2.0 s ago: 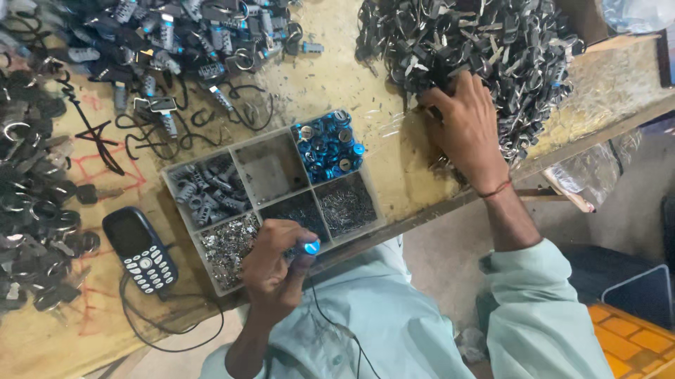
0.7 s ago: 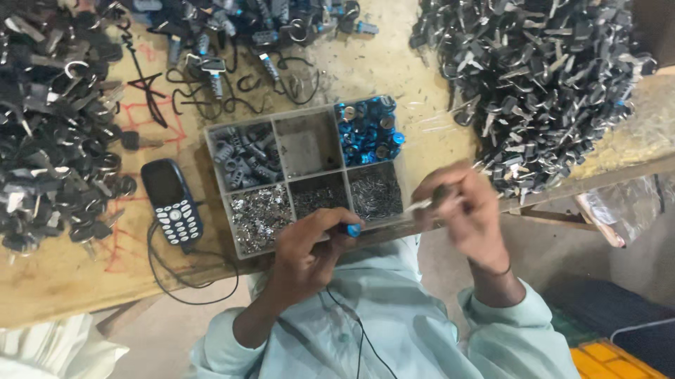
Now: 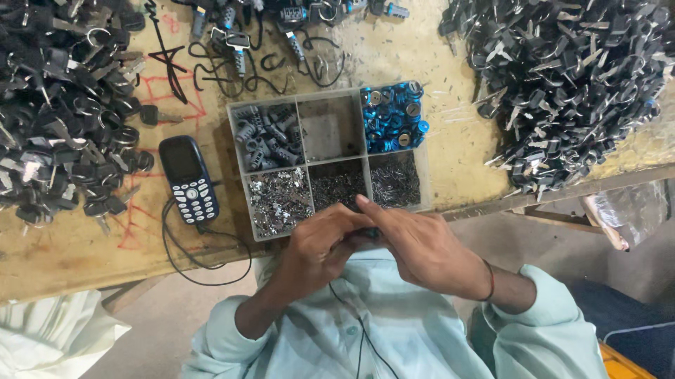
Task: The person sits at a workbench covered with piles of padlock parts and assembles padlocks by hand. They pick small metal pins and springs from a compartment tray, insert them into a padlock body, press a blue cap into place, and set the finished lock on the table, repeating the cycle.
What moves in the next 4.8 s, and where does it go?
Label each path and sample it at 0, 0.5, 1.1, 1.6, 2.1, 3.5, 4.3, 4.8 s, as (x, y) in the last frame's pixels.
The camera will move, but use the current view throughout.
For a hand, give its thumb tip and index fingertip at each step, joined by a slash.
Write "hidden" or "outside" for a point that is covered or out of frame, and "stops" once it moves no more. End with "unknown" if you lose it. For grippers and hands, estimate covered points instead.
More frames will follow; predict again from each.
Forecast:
grey lock cylinder with blue cap: (369, 232) (456, 147) stops
pair of black-headed keys on a ring: (435, 194) (477, 168) stops
left hand: (367, 240)/(368, 222) (296, 218)/(287, 211) (289, 213)/(276, 214) (297, 213)/(288, 209) (337, 212)/(337, 202) (338, 201)/(340, 192) stops
right hand: (394, 241)/(370, 200) (460, 163)/(468, 133) (345, 199)/(351, 191) (355, 193)/(357, 185) (361, 195)/(351, 195) (361, 189)/(357, 186) (358, 195)/(355, 195) (357, 203)/(357, 193)

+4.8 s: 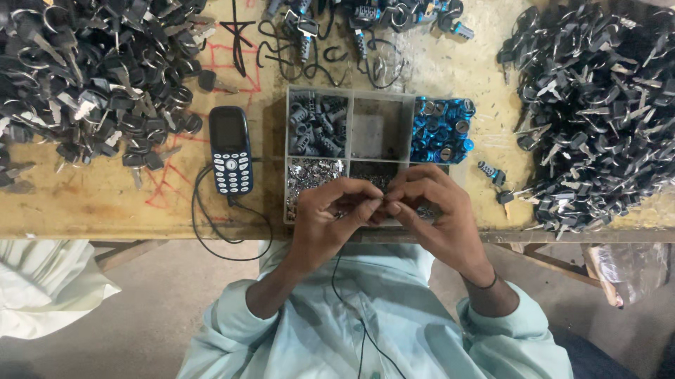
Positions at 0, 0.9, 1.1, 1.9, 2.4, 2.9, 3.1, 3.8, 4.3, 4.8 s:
left hand: (372, 203)/(376, 193) (377, 216)/(380, 209) (368, 209)/(370, 206) (383, 233)/(387, 228) (374, 241)/(378, 235) (362, 233)/(366, 228) (355, 227)/(357, 222) (363, 232)/(355, 230) (364, 236)/(357, 235) (368, 226)/(369, 211)
right hand: (393, 205)/(394, 196) (390, 213)/(386, 186) (424, 204)/(423, 195) (400, 242)/(404, 233) (391, 243)/(386, 231) (328, 147)/(337, 138) (363, 156)/(354, 139) (393, 224)/(372, 210) (395, 231)/(373, 220) (390, 233)/(380, 205)

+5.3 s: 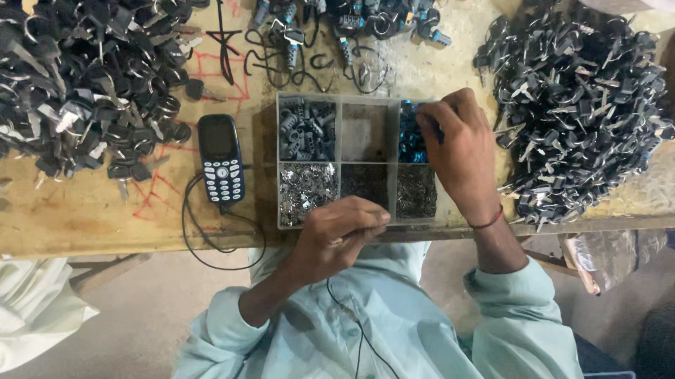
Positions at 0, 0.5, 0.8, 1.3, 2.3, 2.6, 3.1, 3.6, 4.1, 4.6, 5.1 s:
grey lock cylinder with blue cap: (473, 170) (473, 170) (473, 170) (472, 173) (449, 214) (378, 192) (384, 200) (393, 198) (399, 190) (388, 188) (389, 196)
pair of black-headed keys on a ring: (487, 188) (487, 188) (487, 188) (484, 188) (483, 200) (422, 200) (408, 212) (403, 212) (412, 202) (397, 202) (398, 215)
left hand: (380, 230)/(378, 223) (368, 240)/(383, 224) (379, 242)/(395, 218) (384, 225)/(388, 210) (390, 231)/(400, 217) (379, 233)/(389, 217) (382, 232)/(386, 214) (379, 234)/(385, 211) (388, 228)/(390, 210) (387, 225)/(385, 200) (383, 235)/(393, 213)
right hand: (423, 121)/(428, 112) (401, 221)/(398, 213) (392, 234)/(390, 210) (477, 188)/(491, 169) (487, 211)/(500, 190) (415, 215)/(453, 205) (406, 224)/(443, 221) (398, 220)/(424, 220) (408, 212)/(438, 215) (389, 239)/(414, 196) (409, 229)/(414, 212)

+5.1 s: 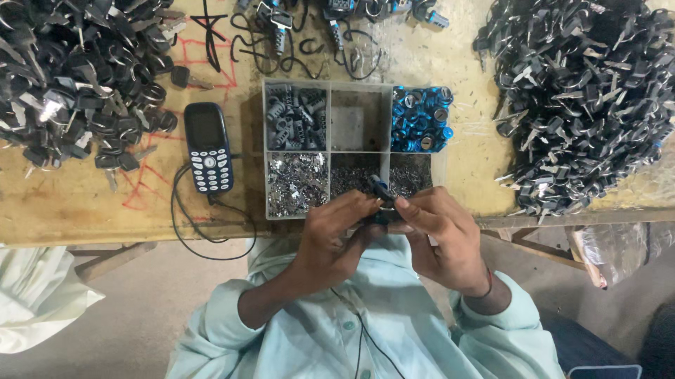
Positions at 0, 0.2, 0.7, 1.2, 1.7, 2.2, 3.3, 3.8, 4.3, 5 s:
grey lock cylinder with blue cap: (378, 186) (362, 187) hidden hidden hidden hidden hidden hidden hidden hidden
left hand: (373, 227)/(382, 205) (376, 228)/(375, 209) (325, 216)/(316, 208) (306, 204)/(297, 202) (303, 207)/(299, 196) (359, 205)/(365, 189) (352, 210)/(353, 203) (363, 220)/(365, 211) (370, 224)/(370, 218) (381, 210)/(387, 205)
right hand: (399, 221)/(401, 203) (383, 240)/(391, 196) (437, 140)/(469, 106) (367, 201)/(363, 190) (356, 199)/(361, 191) (381, 208)/(379, 206) (451, 333)/(451, 314) (416, 203)/(423, 198) (420, 195)/(422, 186) (392, 216)/(400, 208)

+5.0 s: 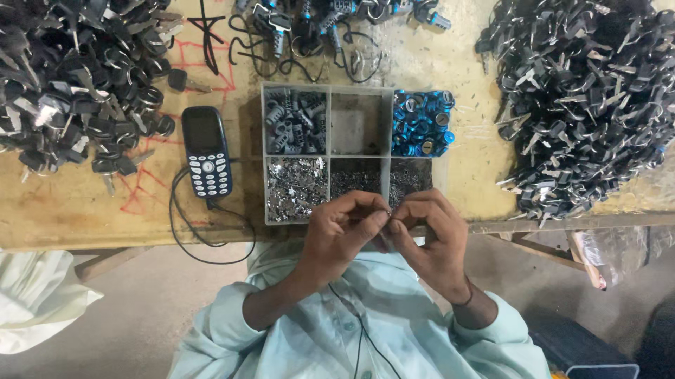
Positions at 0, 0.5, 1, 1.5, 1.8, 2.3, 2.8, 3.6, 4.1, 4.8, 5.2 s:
blue lock cap: hidden hidden hidden hidden hidden hidden hidden hidden hidden (397, 202) (380, 224)
left hand: (381, 216)/(387, 210) (376, 229)/(382, 220) (374, 228)/(377, 218) (360, 245)/(363, 238) (346, 240)/(351, 238) (340, 233)/(343, 229) (355, 233)/(351, 230) (358, 241)/(351, 237) (358, 232)/(361, 217) (360, 228)/(369, 214) (362, 239)/(364, 227)
right hand: (392, 222)/(400, 213) (393, 228)/(399, 220) (392, 225)/(399, 216) (371, 246)/(375, 231) (311, 139)/(312, 130) (372, 221)/(354, 207) (394, 235)/(363, 216) (390, 233)/(369, 224) (401, 157)/(397, 146) (415, 195)/(403, 185) (387, 222)/(394, 212)

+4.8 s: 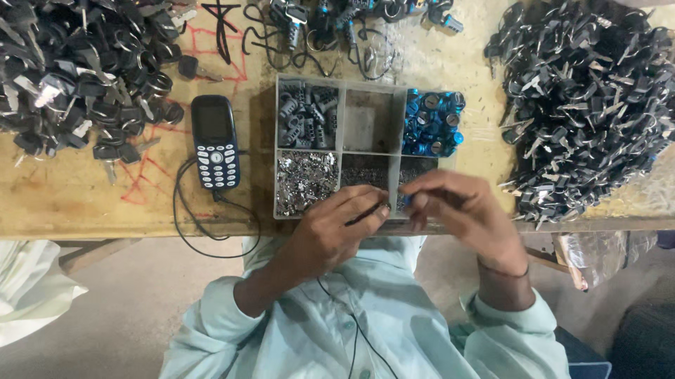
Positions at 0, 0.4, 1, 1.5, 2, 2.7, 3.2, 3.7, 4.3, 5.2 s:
grey slotted lock cylinder: (382, 207) (385, 223) hidden hidden hidden hidden hidden hidden hidden hidden
blue lock cap: (407, 200) (390, 221) (393, 227) (388, 213) (396, 225) (398, 230) (396, 228) (396, 222) (397, 215) (390, 211)
pair of black-headed keys on a ring: hidden hidden hidden (497, 160) (515, 180) (419, 231) (416, 231) (414, 226) (413, 220) (415, 219)
left hand: (370, 225)/(381, 211) (373, 236)/(377, 224) (386, 231)/(395, 215) (383, 214)/(392, 201) (392, 227)/(400, 214) (378, 244)/(400, 223) (381, 235)/(388, 213) (381, 236)/(390, 219) (399, 233)/(405, 187) (400, 234)/(405, 182)
right hand: (424, 194)/(413, 184) (395, 220)/(402, 210) (472, 176)/(466, 157) (490, 162)/(495, 151) (497, 171)/(503, 158) (432, 247)/(410, 214) (427, 243)/(403, 202) (401, 246)/(389, 193) (420, 233)/(419, 185) (416, 225)/(426, 193)

